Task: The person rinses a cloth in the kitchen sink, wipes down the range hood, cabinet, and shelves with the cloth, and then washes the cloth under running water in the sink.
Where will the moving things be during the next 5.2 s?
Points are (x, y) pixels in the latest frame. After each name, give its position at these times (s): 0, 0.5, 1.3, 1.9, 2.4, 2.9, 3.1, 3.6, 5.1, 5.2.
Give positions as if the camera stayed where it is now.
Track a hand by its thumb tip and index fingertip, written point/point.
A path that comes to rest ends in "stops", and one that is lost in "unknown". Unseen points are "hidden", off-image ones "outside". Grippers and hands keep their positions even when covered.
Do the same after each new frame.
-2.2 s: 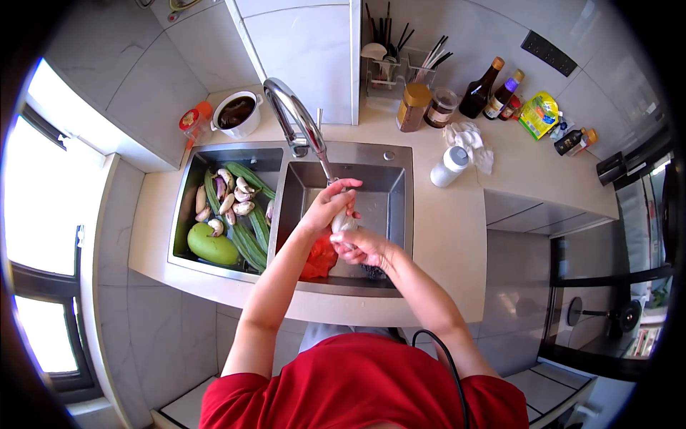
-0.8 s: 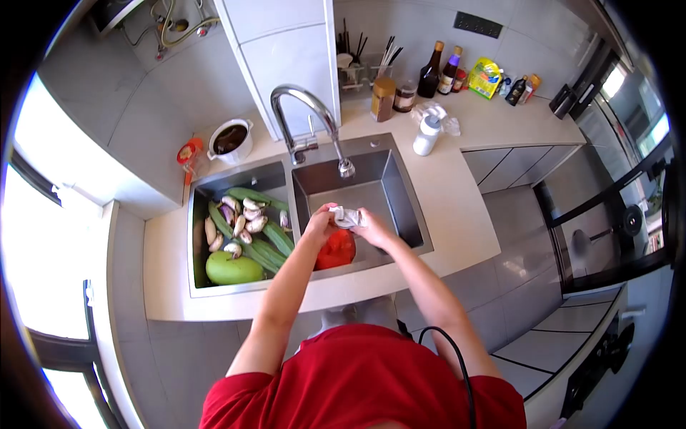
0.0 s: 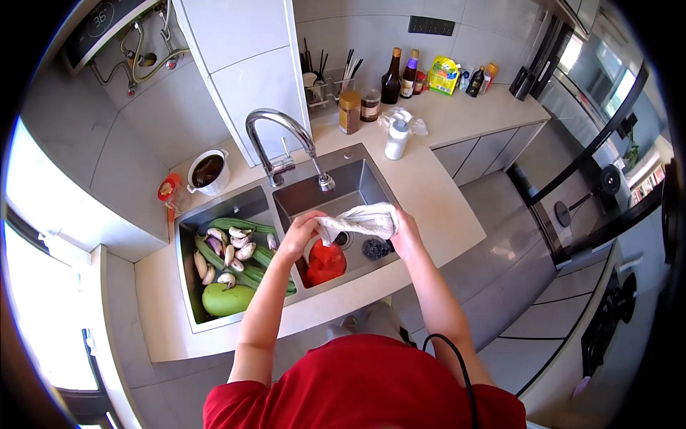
white cleaning cloth: (359, 221) (355, 234) (347, 217) (336, 223) (373, 206) (409, 233) (418, 232) (452, 250) (612, 259) (620, 259)
left hand: (317, 224)/(328, 220) (352, 219)/(347, 211) (344, 212)/(342, 206) (315, 224)/(310, 214) (346, 187)/(354, 185) (374, 222)/(370, 209) (388, 238)/(389, 216) (413, 197)/(441, 203) (615, 233)/(613, 244) (623, 235)/(621, 246)
right hand: (394, 204)/(381, 206) (369, 208)/(373, 196) (366, 221)/(364, 199) (379, 217)/(379, 213) (426, 185)/(409, 182) (452, 227)/(448, 214) (445, 243)/(445, 222) (505, 229)/(468, 221) (622, 283)/(618, 277) (629, 283)/(626, 278)

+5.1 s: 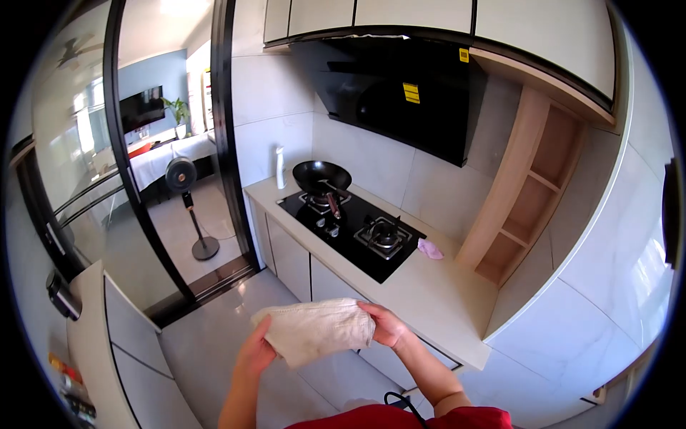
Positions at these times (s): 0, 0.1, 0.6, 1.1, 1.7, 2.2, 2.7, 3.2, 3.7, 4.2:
white cleaning cloth: (315, 329) (314, 303) (325, 171) (342, 108) (359, 61) (376, 51) (426, 49) (447, 78) (451, 80) (453, 88)
left hand: (267, 317)/(283, 314) (269, 287)/(285, 285) (294, 150)/(304, 155) (322, 95)/(326, 99) (344, 49)/(343, 51) (371, 64)/(365, 49) (417, 62)/(416, 47) (438, 92)/(444, 77) (441, 93)/(448, 79) (445, 101)/(453, 89)
right hand: (360, 303)/(344, 305) (361, 279)/(347, 280) (365, 162)/(358, 164) (374, 100)/(379, 99) (377, 53)/(380, 49) (381, 65)/(368, 54) (434, 65)/(426, 52) (448, 94)/(448, 81) (448, 94)/(450, 80) (443, 99)/(455, 89)

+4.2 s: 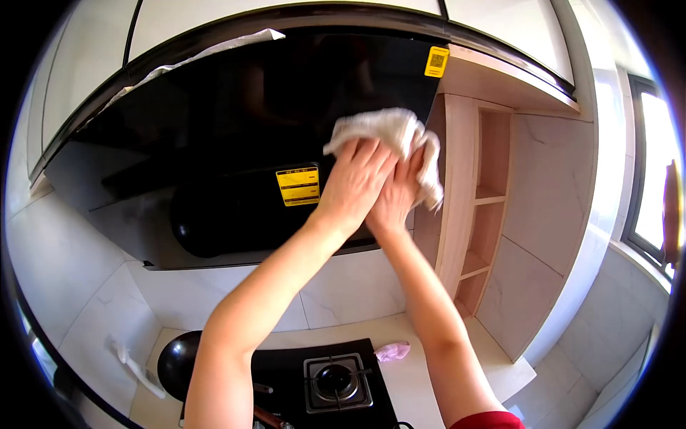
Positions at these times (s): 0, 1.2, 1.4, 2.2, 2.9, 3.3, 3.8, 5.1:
white cleaning cloth: (391, 137) (397, 137) (375, 115) (227, 94) (90, 156) (66, 173) (54, 182) (87, 190)
left hand: (381, 172)/(397, 140) (374, 165)/(395, 137) (344, 148)/(368, 115) (196, 137)/(209, 98) (81, 186)/(80, 159) (62, 198)/(59, 175) (57, 209)/(50, 187) (80, 209)/(76, 193)
right hand: (367, 168)/(394, 137) (387, 171)/(392, 141) (377, 155)/(372, 126) (266, 132)/(226, 106) (114, 173)/(86, 162) (83, 184)/(63, 179) (62, 195)/(52, 189) (86, 210)/(83, 203)

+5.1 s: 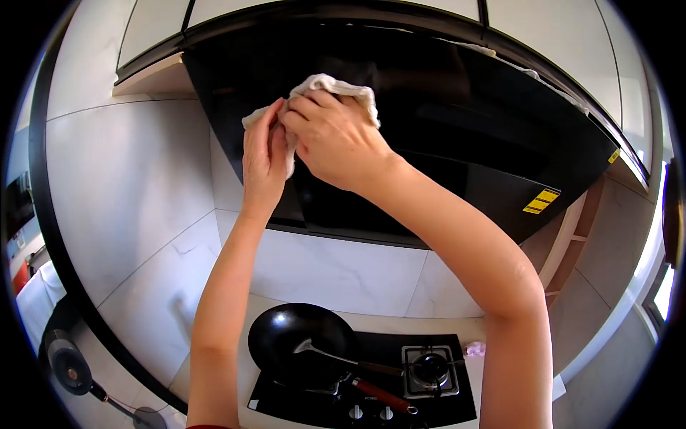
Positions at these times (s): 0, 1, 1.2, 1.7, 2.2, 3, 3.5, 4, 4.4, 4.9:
white cleaning cloth: (316, 107) (538, 166) (562, 176) (542, 191) (510, 248) (507, 246) (492, 251) (491, 253) (492, 254) (492, 261)
left hand: (283, 129)/(280, 104) (535, 174)/(525, 155) (561, 182)/(555, 164) (554, 221)/(555, 205) (503, 254)/(509, 237) (512, 257)/(512, 251) (505, 180)/(508, 143) (494, 170)/(496, 133) (442, 287)/(441, 275) (492, 266)/(482, 252)
right hand: (303, 134)/(295, 122) (546, 169)/(543, 158) (568, 181)/(566, 170) (543, 220)/(547, 209) (514, 252)/(515, 243) (497, 253)/(500, 244) (495, 255)/(499, 248) (495, 255)/(499, 249) (487, 258)/(496, 249) (489, 262)/(489, 256)

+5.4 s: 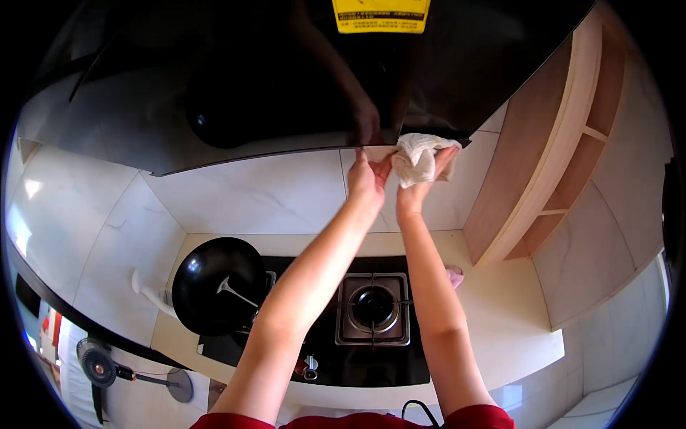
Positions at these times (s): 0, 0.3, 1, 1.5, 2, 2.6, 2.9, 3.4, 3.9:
white cleaning cloth: (422, 158) (384, 160) (204, 177) (165, 181) (138, 185) (132, 244) (123, 252) (82, 159) (138, 158)
left hand: (364, 146)/(379, 148) (349, 145)/(362, 144) (185, 171)/(187, 169) (152, 179)/(155, 178) (124, 183)/(128, 179) (107, 233)/(126, 233) (103, 227)/(112, 225) (80, 167)/(70, 166) (139, 171)/(134, 161)
right hand: (407, 151)/(453, 145) (362, 146)/(419, 147) (195, 170)/(218, 159) (158, 186)/(165, 171) (143, 191)/(156, 178) (140, 211)/(124, 219) (136, 264)/(143, 252) (99, 176)/(94, 162) (138, 167)/(147, 158)

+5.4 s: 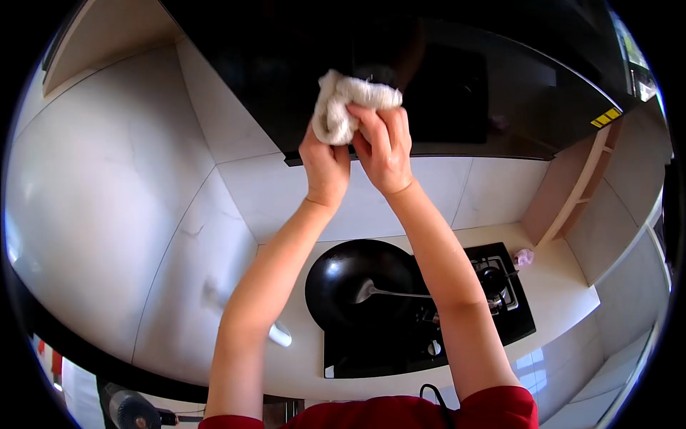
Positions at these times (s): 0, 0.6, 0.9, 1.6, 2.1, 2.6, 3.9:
white cleaning cloth: (352, 105) (352, 151) (381, 78) (417, 111) (398, 168) (347, 39) (429, 346)
left hand: (339, 131)/(335, 105) (346, 174)/(342, 159) (365, 102)/(377, 76) (398, 128)/(413, 108) (384, 175)/(395, 157) (319, 44)/(319, 4) (414, 354)/(409, 341)
right hand: (356, 129)/(350, 105) (369, 169)/(365, 147) (399, 112)/(406, 85) (433, 135)/(442, 108) (406, 176)/(406, 166) (361, 49)/(353, 4) (445, 327)/(436, 315)

